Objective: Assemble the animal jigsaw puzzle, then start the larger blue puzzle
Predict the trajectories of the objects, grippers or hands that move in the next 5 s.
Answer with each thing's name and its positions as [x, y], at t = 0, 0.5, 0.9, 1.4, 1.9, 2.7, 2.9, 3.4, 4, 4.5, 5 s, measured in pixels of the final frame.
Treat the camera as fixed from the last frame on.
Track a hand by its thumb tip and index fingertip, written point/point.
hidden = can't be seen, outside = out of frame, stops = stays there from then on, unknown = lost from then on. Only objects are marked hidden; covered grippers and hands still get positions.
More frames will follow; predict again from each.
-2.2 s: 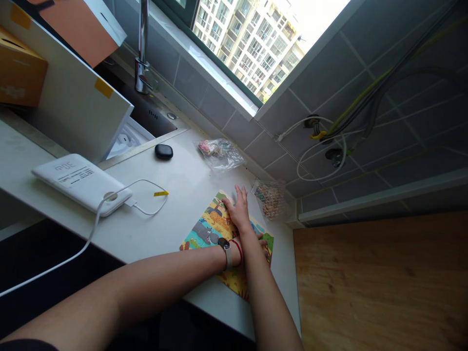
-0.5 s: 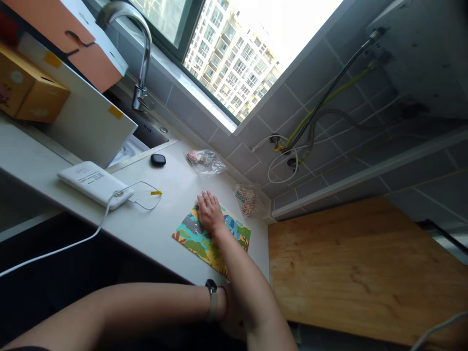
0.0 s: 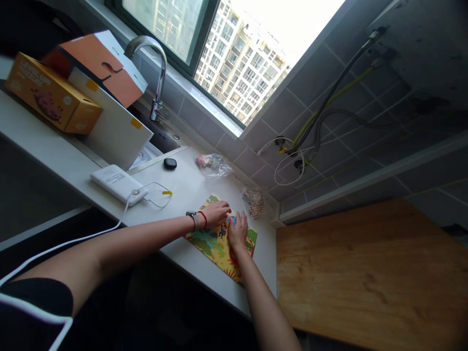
left hand: [227, 216]/[230, 214] [222, 225]/[225, 211] [213, 228]/[217, 212] unknown
right hand: [233, 219]/[237, 212] [235, 234]/[241, 224] [237, 235]/[242, 225] [237, 234]/[242, 223] [245, 237]/[243, 229] [245, 238]/[243, 229] [245, 238]/[243, 229] [245, 238]/[244, 229] [246, 239]/[244, 229] [246, 240]/[245, 232] [245, 238]/[245, 234]

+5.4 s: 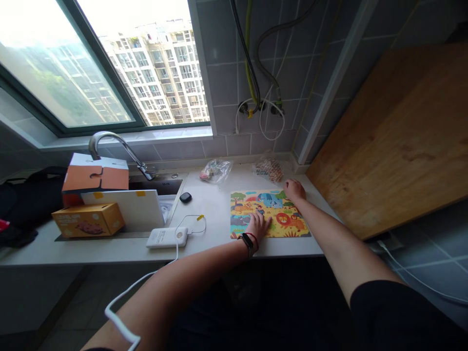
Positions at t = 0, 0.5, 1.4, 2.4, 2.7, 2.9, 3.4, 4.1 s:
left hand: [264, 227]/[272, 217] [263, 228]/[271, 219] [258, 206]/[259, 208] [261, 203]/[263, 205] stops
right hand: [287, 184]/[285, 184] [275, 177]/[274, 174] [273, 177]/[270, 171] [272, 175]/[272, 169] [273, 176]/[270, 169] [271, 175]/[270, 165] [268, 174]/[270, 163] [268, 174]/[265, 163]

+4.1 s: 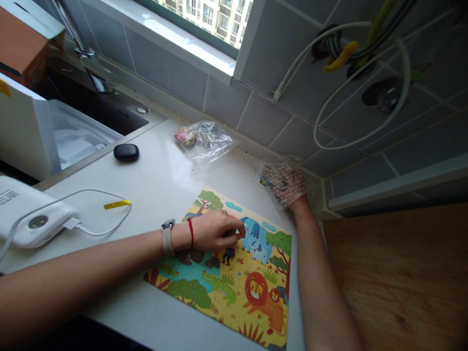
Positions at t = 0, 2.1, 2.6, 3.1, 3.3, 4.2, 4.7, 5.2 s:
clear plastic bag with white print: [284, 181] [246, 189] [246, 188] [258, 184] [257, 182] [245, 164] [264, 161] [264, 161]
stack of blue puzzle pieces: [282, 181] [249, 190] [244, 188] [247, 186] [246, 189] [272, 185] [288, 179] [284, 180]
left hand: [238, 236]/[242, 242] [239, 199]/[244, 215] [245, 212]/[247, 219] [244, 232]/[254, 194] [241, 216]/[242, 178] [220, 171]/[213, 171] [232, 210]/[239, 173] [233, 209]/[245, 183]
right hand: [274, 187]/[280, 171] [247, 201]/[244, 181] [244, 194]/[243, 202] [244, 194]/[238, 200] [244, 196]/[237, 197] [272, 190]/[270, 190] [299, 177]/[298, 175] [293, 178]/[293, 175]

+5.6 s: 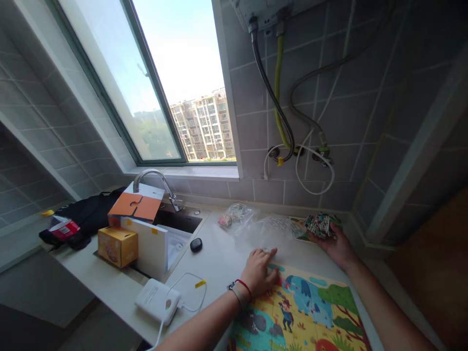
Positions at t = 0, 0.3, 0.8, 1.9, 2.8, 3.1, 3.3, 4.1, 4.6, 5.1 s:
clear plastic bag with white print: [268, 232] [268, 232] [268, 235] hidden [305, 231] stops
stack of blue puzzle pieces: [321, 226] [336, 233] [358, 274] [362, 277] [357, 280] [354, 278] [352, 278] [352, 279] [352, 280] [356, 283]
right hand: [327, 221]/[326, 220] [351, 229]/[344, 228] [377, 277]/[366, 270] [382, 276]/[366, 269] [376, 278]/[360, 272] [376, 280]/[359, 270] [374, 279]/[356, 269] [372, 276]/[352, 267] [373, 276]/[353, 268] [376, 277]/[357, 270]

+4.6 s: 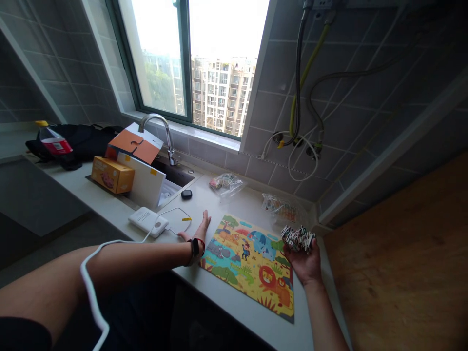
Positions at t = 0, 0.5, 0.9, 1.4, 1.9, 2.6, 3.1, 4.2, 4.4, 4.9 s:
stack of blue puzzle pieces: [298, 239] [300, 241] [305, 247] [317, 256] [317, 261] [316, 259] [320, 260] [323, 257] [325, 260] [328, 259]
left hand: [218, 237]/[221, 219] [212, 226]/[214, 220] [217, 219]/[220, 199] [219, 236]/[216, 216] [219, 237]/[215, 213] [210, 242]/[215, 219] [204, 244]/[212, 222] [197, 239]/[209, 222] stops
right hand: [312, 237]/[302, 233] [314, 238]/[304, 234] [317, 241]/[306, 240] [309, 244]/[312, 250] [316, 250]/[318, 254] [326, 250]/[326, 254] [325, 258]/[332, 260] [311, 254]/[329, 255] [312, 254]/[328, 257] [319, 257]/[332, 263]

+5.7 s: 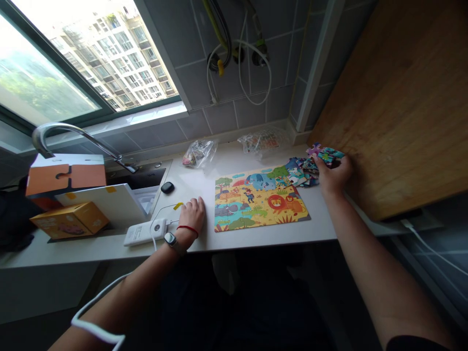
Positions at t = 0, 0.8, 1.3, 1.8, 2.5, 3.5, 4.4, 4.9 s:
stack of blue puzzle pieces: [325, 156] [256, 175] [256, 175] [267, 170] [249, 180] [246, 183] [252, 180] [253, 179]
left hand: [197, 209]/[199, 198] [250, 188]/[251, 172] [244, 185]/[247, 176] [251, 198]/[253, 188] [248, 189]/[248, 175] [249, 191]/[247, 173] [230, 175]/[230, 170] [241, 182]/[240, 167]
right hand: [313, 156]/[327, 152] [252, 182]/[253, 166] [257, 178]/[256, 169] [265, 166]/[268, 161] [251, 180]/[258, 176] [249, 185]/[258, 181] [254, 177]/[258, 173] [254, 177]/[260, 170]

